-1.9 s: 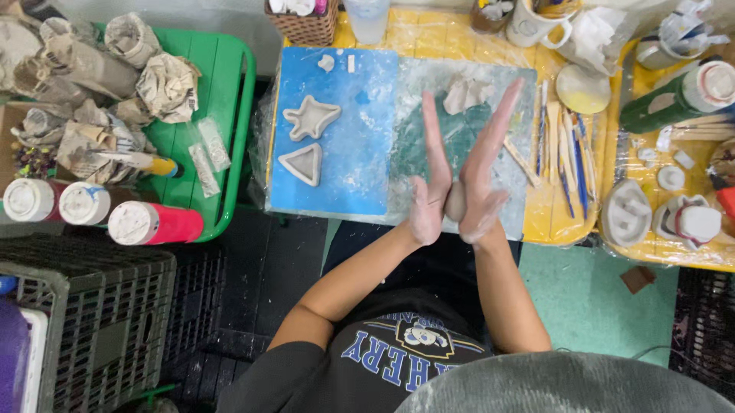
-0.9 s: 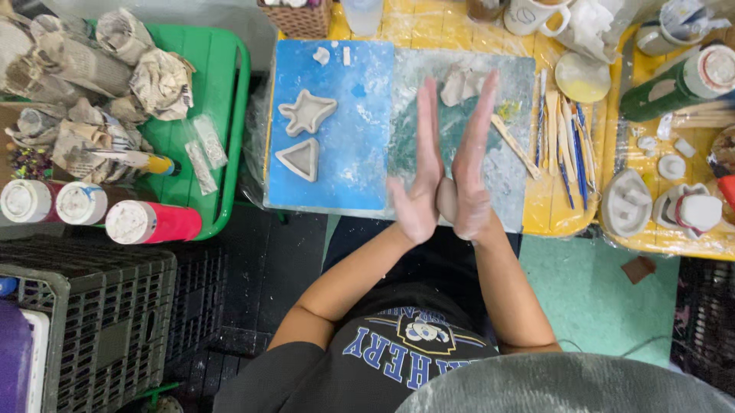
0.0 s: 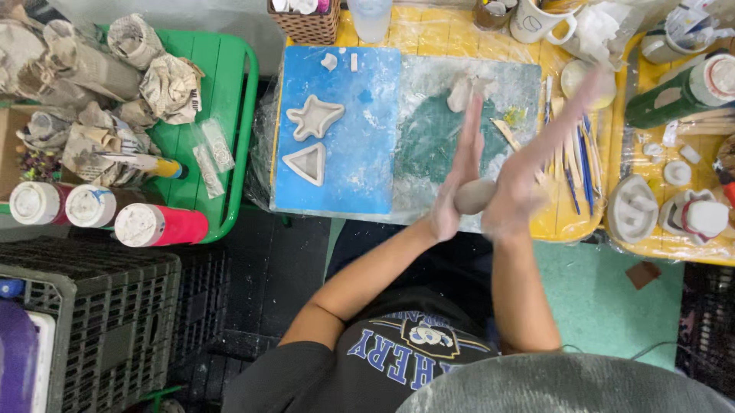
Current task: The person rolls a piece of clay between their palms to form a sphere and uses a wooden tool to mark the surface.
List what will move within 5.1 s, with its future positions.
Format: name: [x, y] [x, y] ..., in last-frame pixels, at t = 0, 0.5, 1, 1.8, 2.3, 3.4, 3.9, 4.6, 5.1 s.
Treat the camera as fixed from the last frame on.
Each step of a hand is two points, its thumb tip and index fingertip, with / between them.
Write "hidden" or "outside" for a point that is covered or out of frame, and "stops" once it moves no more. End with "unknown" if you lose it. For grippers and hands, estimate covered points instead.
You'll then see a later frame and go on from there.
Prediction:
gray clay ball: [474, 196] [441, 178] [457, 191] [466, 187] [463, 190] [470, 175] [454, 193] [471, 175] [452, 186]
left hand: [452, 168]/[466, 97] [366, 143]/[398, 80] [410, 157]/[401, 73] [395, 146]/[403, 80] [406, 144]/[418, 78] [428, 154]/[441, 72] [447, 158]/[447, 84] [415, 168]/[437, 92] [406, 149]/[420, 78]
right hand: [542, 190]/[582, 100] [470, 182]/[493, 83] [517, 201]/[542, 98] [446, 181]/[521, 104] [505, 169]/[558, 101] [496, 149]/[550, 86] [470, 236]/[539, 154] [513, 168]/[543, 106] [483, 186]/[528, 113]

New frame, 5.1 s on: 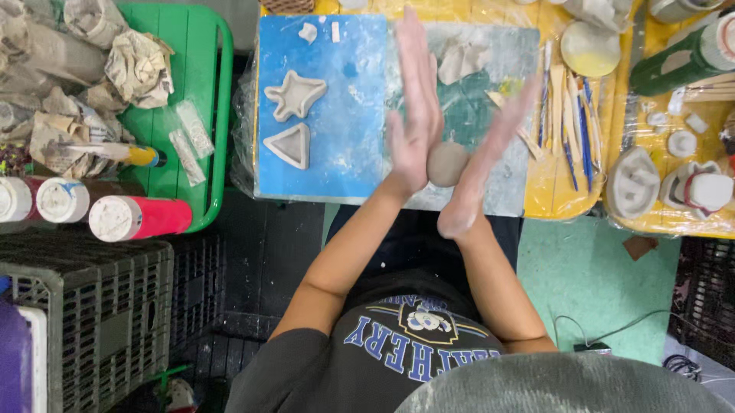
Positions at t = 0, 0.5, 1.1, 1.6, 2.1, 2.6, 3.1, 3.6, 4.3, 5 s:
gray clay ball: [447, 164] [460, 171] [472, 149] [451, 163] [466, 160] [503, 160] [502, 158] [480, 149] [480, 173] [468, 153]
left hand: [395, 125]/[408, 43] [445, 129]/[433, 45] [411, 150]/[430, 64] [389, 137]/[405, 45] [432, 116]/[438, 30] [483, 172]/[470, 64] [466, 175]/[496, 86] [443, 146]/[460, 52] [465, 148]/[459, 50] [397, 132]/[420, 47]
right hand: [480, 163]/[530, 78] [494, 185]/[554, 93] [506, 138]/[540, 53] [514, 129]/[553, 84] [531, 199]/[593, 105] [590, 130]/[595, 42] [567, 119]/[594, 33] [527, 126]/[550, 49] [541, 178]/[625, 60] [514, 131]/[581, 54]

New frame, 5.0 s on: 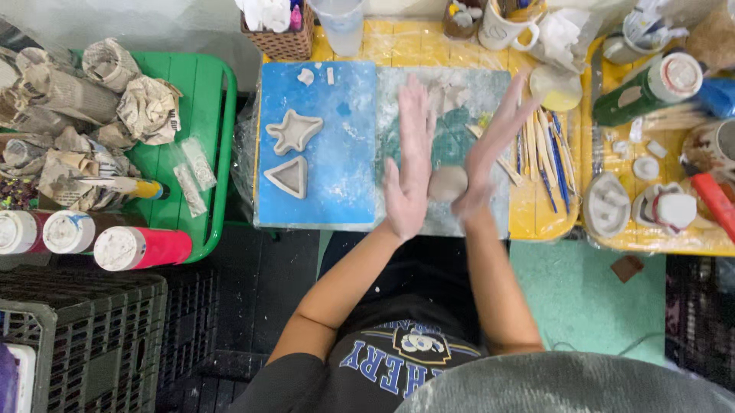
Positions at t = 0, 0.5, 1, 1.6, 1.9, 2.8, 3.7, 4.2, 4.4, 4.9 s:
gray clay ball: [448, 184] [433, 203] [447, 204] [442, 220] [467, 201] [461, 201] [434, 201] [420, 222] [438, 200] [445, 203]
left hand: [388, 166]/[406, 99] [372, 163]/[388, 93] [414, 152]/[428, 93] [405, 153]/[416, 81] [426, 191]/[446, 112] [420, 175]/[444, 102] [400, 147]/[399, 65] [397, 155]/[407, 70] [389, 169]/[416, 83] [408, 179]/[432, 89]
right hand: [485, 165]/[532, 107] [477, 159]/[500, 117] [500, 224]/[541, 133] [448, 262]/[510, 173] [515, 182]/[537, 98] [462, 177]/[534, 85] [450, 223]/[509, 139] [406, 232]/[446, 140] [443, 172]/[444, 87] [457, 160]/[473, 79]

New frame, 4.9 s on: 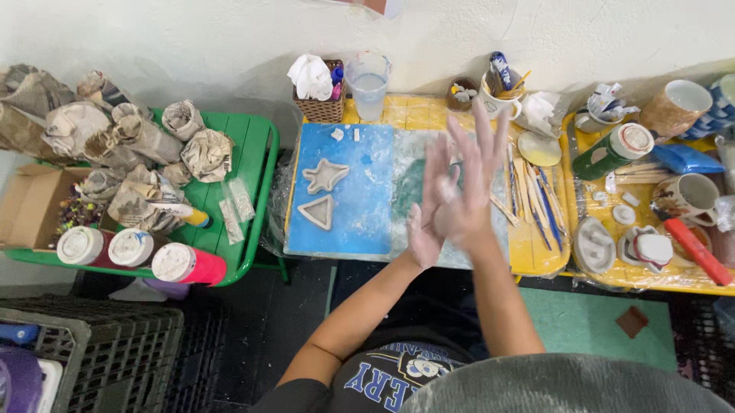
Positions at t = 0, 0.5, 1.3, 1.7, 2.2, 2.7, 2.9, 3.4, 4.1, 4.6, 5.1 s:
gray clay ball: [440, 220] [438, 221] [416, 222] [423, 206] [433, 210] [431, 222] [433, 209] [456, 215] [435, 222] stops
left hand: [411, 199]/[428, 138] [391, 192]/[419, 138] [390, 174]/[413, 145] [376, 170]/[393, 124] [417, 172]/[416, 119] [410, 175]/[412, 130] [398, 187]/[411, 140] [429, 213]/[433, 152] [402, 188]/[409, 138] [433, 198]/[419, 141] [395, 188]/[405, 132]
right hand: [448, 184]/[458, 129] [446, 207]/[434, 158] [420, 207]/[441, 152] [427, 207]/[446, 139] [469, 223]/[497, 158] [449, 232]/[488, 174] [448, 200]/[479, 134] [492, 186]/[526, 142] [450, 222]/[466, 164] [474, 221]/[484, 169] [453, 225]/[489, 172]

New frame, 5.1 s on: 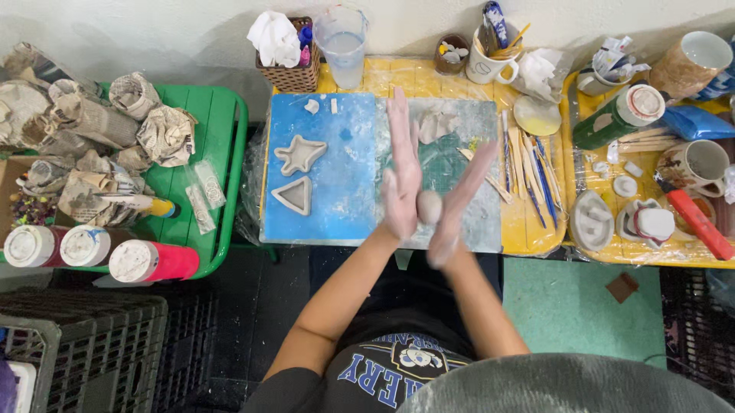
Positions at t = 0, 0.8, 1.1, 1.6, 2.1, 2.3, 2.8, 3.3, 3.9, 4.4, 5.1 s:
gray clay ball: [430, 208] [446, 194] [438, 195] [427, 190] stops
left hand: [383, 170]/[394, 101] [419, 175]/[420, 111] [396, 182]/[403, 116] [393, 165]/[380, 129] [359, 175]/[343, 144] [393, 159]/[374, 123] [416, 131]/[397, 101] [485, 177]/[490, 146] [491, 179]/[489, 141] [480, 167]/[464, 129] [477, 170]/[458, 136]
right hand: [450, 208]/[491, 144] [494, 195]/[501, 116] [451, 199]/[461, 126] [428, 172]/[442, 139] [469, 147]/[464, 113] [407, 154]/[417, 118] [424, 156]/[435, 120] [387, 183]/[402, 141] [396, 183]/[407, 146] [403, 184]/[410, 152] [383, 178]/[384, 154]

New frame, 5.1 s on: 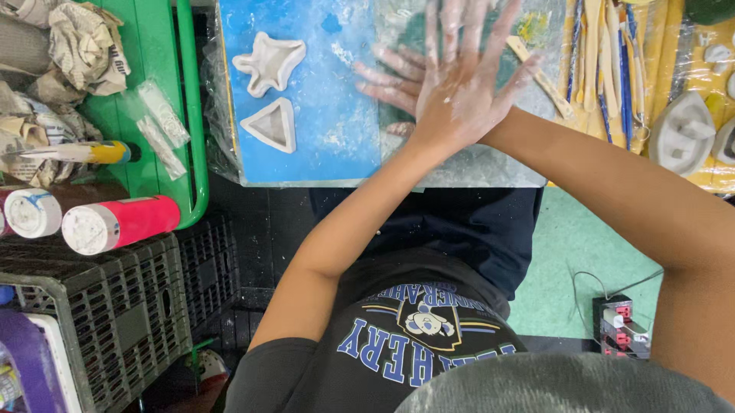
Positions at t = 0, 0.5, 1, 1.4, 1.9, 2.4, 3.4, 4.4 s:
gray clay ball: [452, 107] [452, 107] [452, 107] [452, 107] [452, 107] [465, 116] [466, 115] [456, 116]
flat wooden modeling tool: [541, 78] [541, 78] [541, 78] [541, 78] [541, 78] [549, 62] [499, 157] [510, 176]
left hand: [532, 61]/[510, 1] [519, 58]/outside [544, 61]/outside [526, 46]/outside [456, 123]/[460, 78] [472, 148]/[483, 90] [440, 159]/[477, 103] [481, 162]/[489, 149]
right hand: [386, 81]/[387, 40] [406, 76]/[406, 45] [404, 72]/[402, 52] [416, 62]/[411, 49] [544, 48]/[542, 39] [570, 97]/[575, 91] [530, 176]/[521, 159] [548, 190]/[536, 191]

